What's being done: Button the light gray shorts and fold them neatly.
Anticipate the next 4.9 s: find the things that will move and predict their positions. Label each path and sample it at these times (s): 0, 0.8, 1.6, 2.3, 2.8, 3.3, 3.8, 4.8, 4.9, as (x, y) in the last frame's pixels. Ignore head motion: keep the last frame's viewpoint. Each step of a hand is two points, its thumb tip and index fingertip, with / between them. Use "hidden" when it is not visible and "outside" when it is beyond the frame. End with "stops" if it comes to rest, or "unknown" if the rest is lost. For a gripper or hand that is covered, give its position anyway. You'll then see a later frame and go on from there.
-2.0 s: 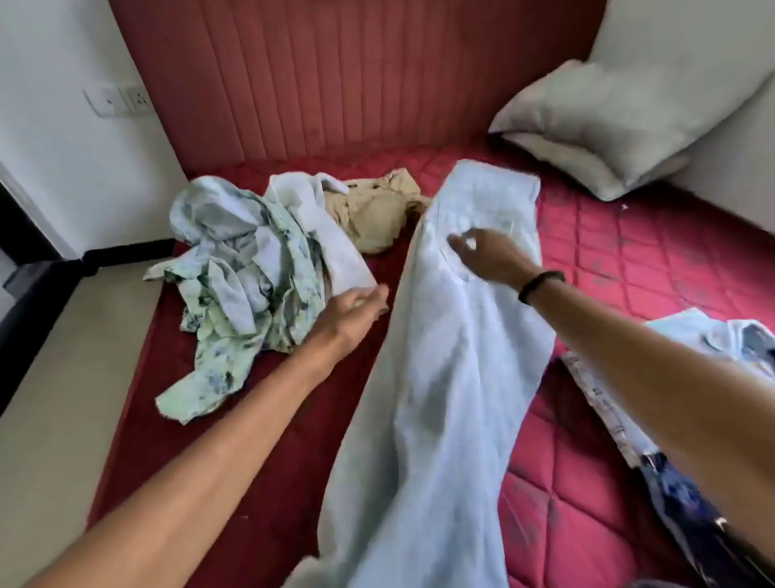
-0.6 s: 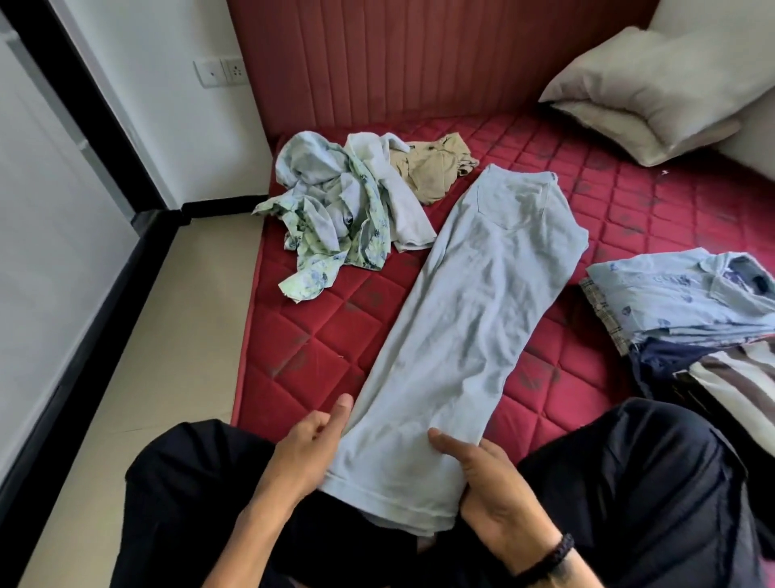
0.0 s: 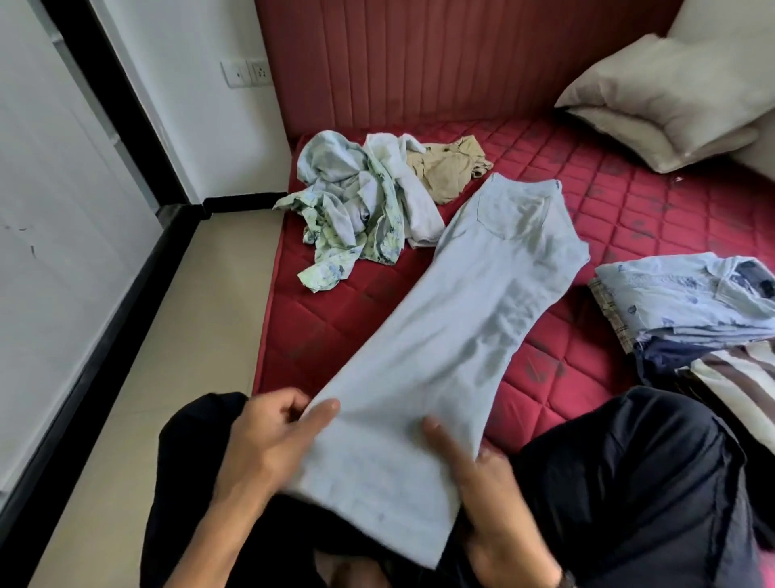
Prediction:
light gray denim shorts: (454, 346) (476, 302) (483, 295) (472, 293) (447, 350) (462, 351) (437, 351) (437, 359) (435, 359)
left hand: (337, 402)/(305, 434) (393, 309)/(406, 305) (457, 255)/(439, 250) (400, 333)/(420, 325) (358, 320)/(351, 310) (416, 251)/(399, 247) (425, 269)/(390, 284) (417, 357)/(399, 339) (410, 361)/(390, 340)
right hand: (417, 433)/(411, 443) (413, 414)/(430, 361) (510, 246)/(531, 252) (492, 364)/(482, 353) (497, 339)/(489, 326) (496, 255)/(503, 257) (440, 286)/(452, 255) (511, 348)/(511, 362) (498, 324)/(509, 354)

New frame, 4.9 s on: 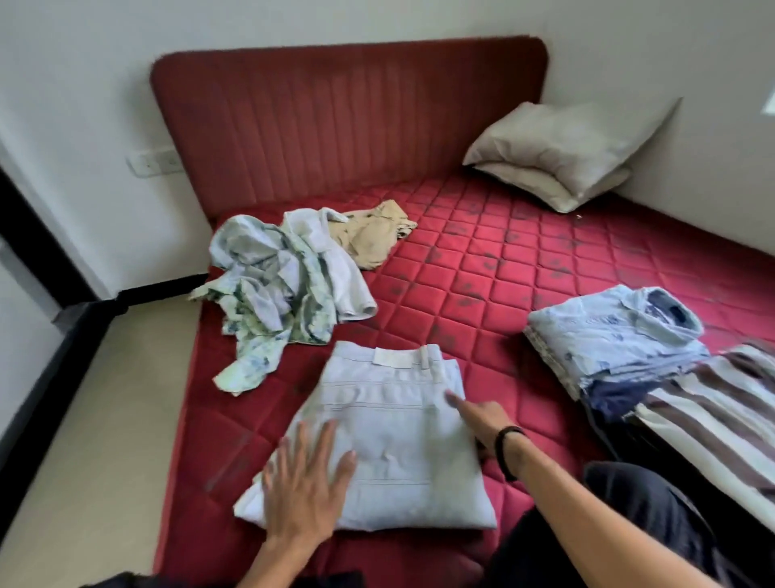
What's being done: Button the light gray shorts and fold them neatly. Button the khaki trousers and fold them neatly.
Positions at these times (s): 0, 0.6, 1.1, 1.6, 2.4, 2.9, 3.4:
light gray denim shorts: (387, 439) (446, 277) (500, 280) (518, 277) stops
khaki trousers: (373, 233) (373, 233) (373, 233) (373, 233) (361, 247) (402, 334) (473, 294)
off-white garment: (333, 261) (333, 261) (333, 261) (328, 251) (306, 258) (320, 280) (320, 280)
left hand: (352, 464)/(328, 438) (425, 262)/(414, 259) (444, 313)/(434, 288) (340, 314)/(344, 300) (314, 314)/(306, 308) (364, 377)/(348, 360) (517, 252)/(523, 249)
right hand: (441, 398)/(459, 428) (506, 263)/(516, 259) (522, 290)/(530, 281) (422, 311)/(430, 299) (367, 291)/(371, 292) (429, 456)/(434, 451) (499, 305)/(492, 220)

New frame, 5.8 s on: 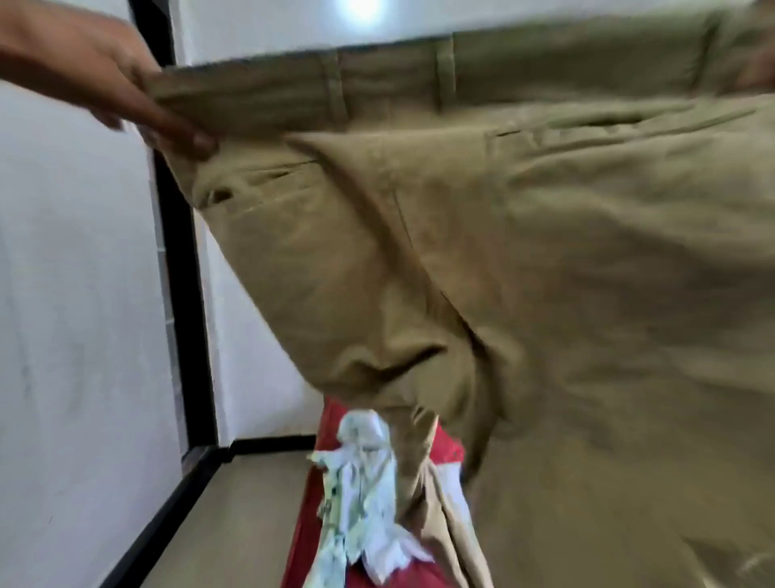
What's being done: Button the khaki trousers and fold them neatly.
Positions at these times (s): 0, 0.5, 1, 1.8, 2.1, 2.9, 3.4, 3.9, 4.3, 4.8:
khaki trousers: hidden (428, 244) outside outside outside outside outside outside outside outside

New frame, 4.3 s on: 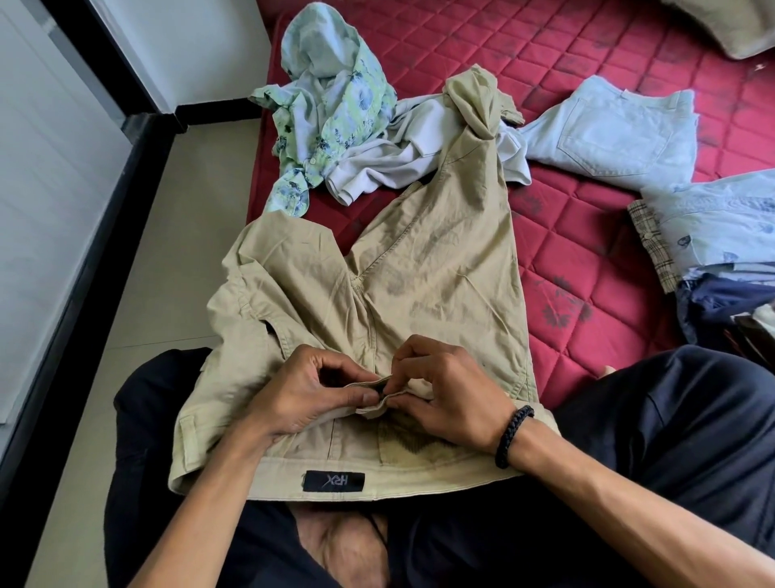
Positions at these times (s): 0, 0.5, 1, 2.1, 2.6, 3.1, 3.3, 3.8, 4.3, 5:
khaki trousers: (378, 313) (376, 314) (378, 314) (375, 315) (376, 315) (378, 315) (377, 318) (370, 333) (396, 298) hidden
left hand: (373, 398)/(376, 377) (380, 406)/(378, 389) (370, 405)/(385, 399) (370, 349)/(353, 342) (368, 341)/(354, 338) (370, 343)/(354, 341) (371, 349)/(355, 341) (380, 400)/(367, 368) (171, 315)/(196, 293) unknown
right hand: (386, 401)/(388, 395) (394, 394)/(391, 387) (384, 419)/(392, 407) (356, 374)/(363, 368) (363, 366)/(355, 359) (366, 366)/(372, 363) (369, 379)/(370, 385) (414, 552)/(384, 445) (535, 304)/(544, 297) unknown

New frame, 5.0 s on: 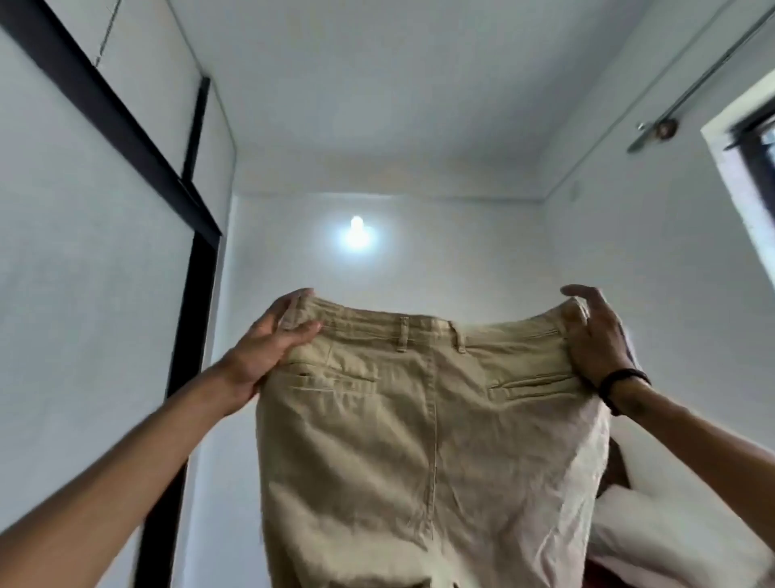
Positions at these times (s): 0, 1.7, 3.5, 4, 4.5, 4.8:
khaki trousers: (434, 449) (499, 449) outside outside outside outside
left hand: (323, 329)/(323, 305) (446, 298)/(431, 303) outside outside outside outside
right hand: (562, 305)/(559, 293) (498, 341)/(498, 353) (468, 467)/(485, 441) outside outside outside

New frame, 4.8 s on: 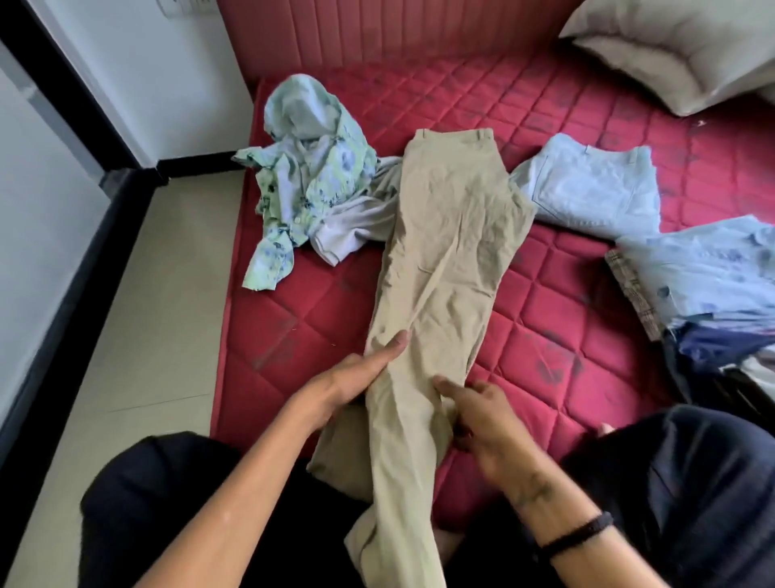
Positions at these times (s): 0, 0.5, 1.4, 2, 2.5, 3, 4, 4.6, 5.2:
khaki trousers: (430, 315) (446, 385) (420, 421) (455, 313) (465, 348) (481, 404) (447, 362) (431, 381) (397, 412)
left hand: (412, 333)/(404, 364) (279, 411)/(389, 453) outside/(312, 564) (408, 368)/(370, 374) unknown
right hand: (430, 378)/(448, 385) (433, 503)/(458, 464) outside (462, 368)/(461, 363) unknown

